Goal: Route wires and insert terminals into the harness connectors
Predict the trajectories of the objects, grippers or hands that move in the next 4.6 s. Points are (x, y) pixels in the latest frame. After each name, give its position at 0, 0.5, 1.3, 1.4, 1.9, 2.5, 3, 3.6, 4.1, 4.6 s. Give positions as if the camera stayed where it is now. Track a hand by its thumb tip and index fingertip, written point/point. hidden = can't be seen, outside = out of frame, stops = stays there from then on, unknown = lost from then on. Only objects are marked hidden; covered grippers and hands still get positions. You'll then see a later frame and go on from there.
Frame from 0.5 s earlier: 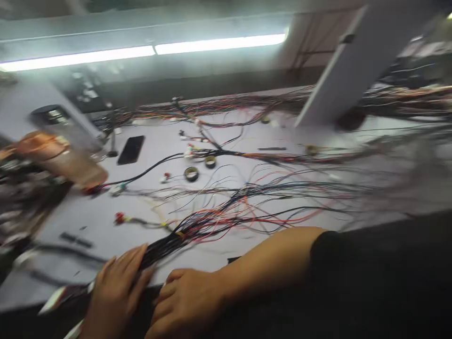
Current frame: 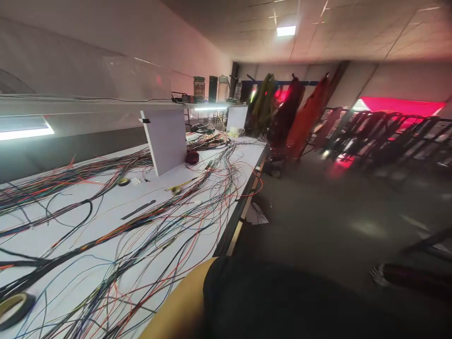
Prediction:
thick black wire harness with loose multicolored wires: (88, 306) outside outside outside outside outside outside outside outside outside

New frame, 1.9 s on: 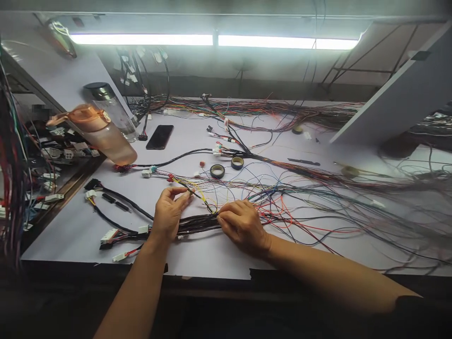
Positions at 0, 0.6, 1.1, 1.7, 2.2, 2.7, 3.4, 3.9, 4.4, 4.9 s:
left hand: (191, 192)/(183, 190) (181, 191)/(177, 190) (185, 191)/(182, 186) (184, 190)/(177, 181) (185, 189)/(174, 180) (178, 185)/(179, 183) (173, 190)/(175, 188) (169, 193)/(169, 189) stops
right hand: (220, 219)/(221, 222) (219, 219)/(221, 222) (205, 201)/(205, 193) (207, 191)/(208, 196) (202, 196)/(205, 198) (203, 197)/(206, 200) (214, 181)/(212, 181) (186, 198)/(185, 197) (222, 188)/(223, 182) (242, 170)/(243, 175)

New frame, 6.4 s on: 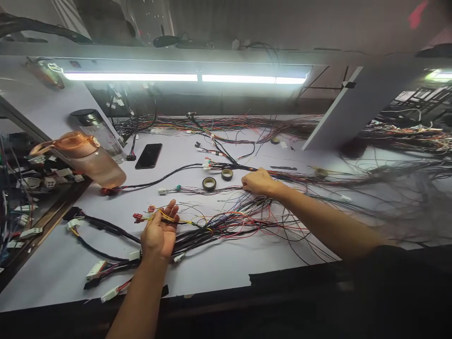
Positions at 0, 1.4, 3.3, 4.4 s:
thin wire bunch with teal and white connectors: (172, 189) (156, 190) hidden (119, 184)
right hand: (246, 188)/(247, 189) (157, 192)/(162, 189) (265, 176)/(259, 172) (322, 90)/(310, 86)

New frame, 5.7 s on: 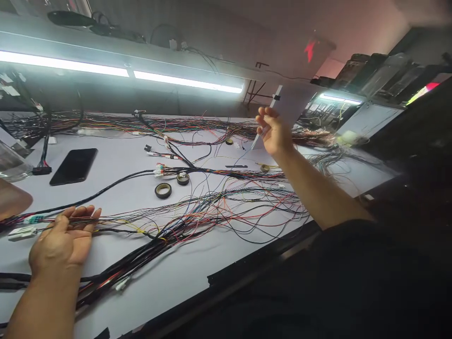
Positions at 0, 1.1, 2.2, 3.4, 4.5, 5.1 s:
thin wire bunch with teal and white connectors: (30, 225) (27, 220) (18, 218) (74, 212) (86, 214) (86, 214)
left hand: (66, 220)/(74, 211) (63, 216)/(72, 208) (70, 207)/(75, 201) (104, 215)/(104, 210) (156, 259)/(150, 245) (151, 265)/(155, 250)
right hand: (263, 117)/(261, 109) (223, 138)/(223, 141) (170, 183)/(169, 183) (225, 191)/(221, 188) (211, 223)/(206, 222) (185, 247)/(176, 241)

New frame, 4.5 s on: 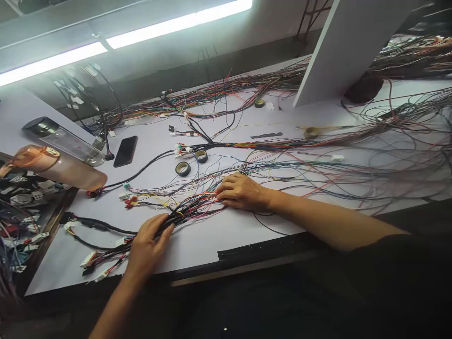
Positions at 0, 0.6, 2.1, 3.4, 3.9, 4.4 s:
thick black wire harness with loose multicolored wires: (173, 218) (178, 219) (183, 220) (182, 220) (182, 216) (191, 211)
small black tape roll with yellowish core: (201, 155) (201, 155) (201, 155) (199, 164) (209, 162) (209, 162)
left hand: (172, 228)/(169, 216) (171, 232)/(173, 220) (177, 215)/(178, 214) (176, 218)/(181, 209) (179, 214)/(183, 204) (206, 203)/(203, 190)
right hand: (222, 202)/(219, 200) (195, 222)/(188, 215) (195, 203)/(198, 201) (199, 172)/(204, 175) (238, 131)/(238, 137) (252, 180)/(249, 181)

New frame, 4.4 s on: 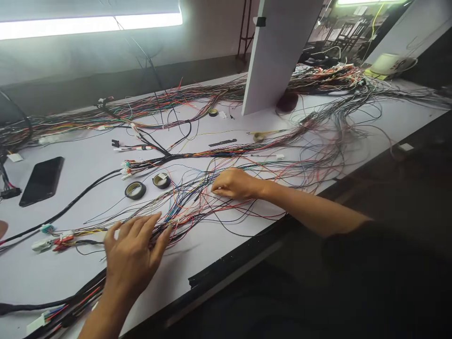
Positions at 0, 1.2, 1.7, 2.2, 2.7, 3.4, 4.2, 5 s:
thick black wire harness with loose multicolored wires: (152, 243) (132, 256) (135, 252) (133, 254) (132, 259) (123, 267) (125, 268) (118, 273)
left hand: (168, 230)/(163, 215) (173, 201)/(171, 206) (174, 202)/(172, 206) (174, 201)/(172, 205) (190, 214)/(187, 206) (117, 264)/(114, 250) (115, 270)/(114, 257) (97, 258)/(101, 255)
right hand: (215, 192)/(214, 193) (211, 197)/(215, 192) (209, 193)/(206, 197) (231, 154)/(218, 162) (258, 129)/(249, 132) (135, 222)/(136, 218) (126, 220)/(137, 222) (124, 190)/(134, 195)

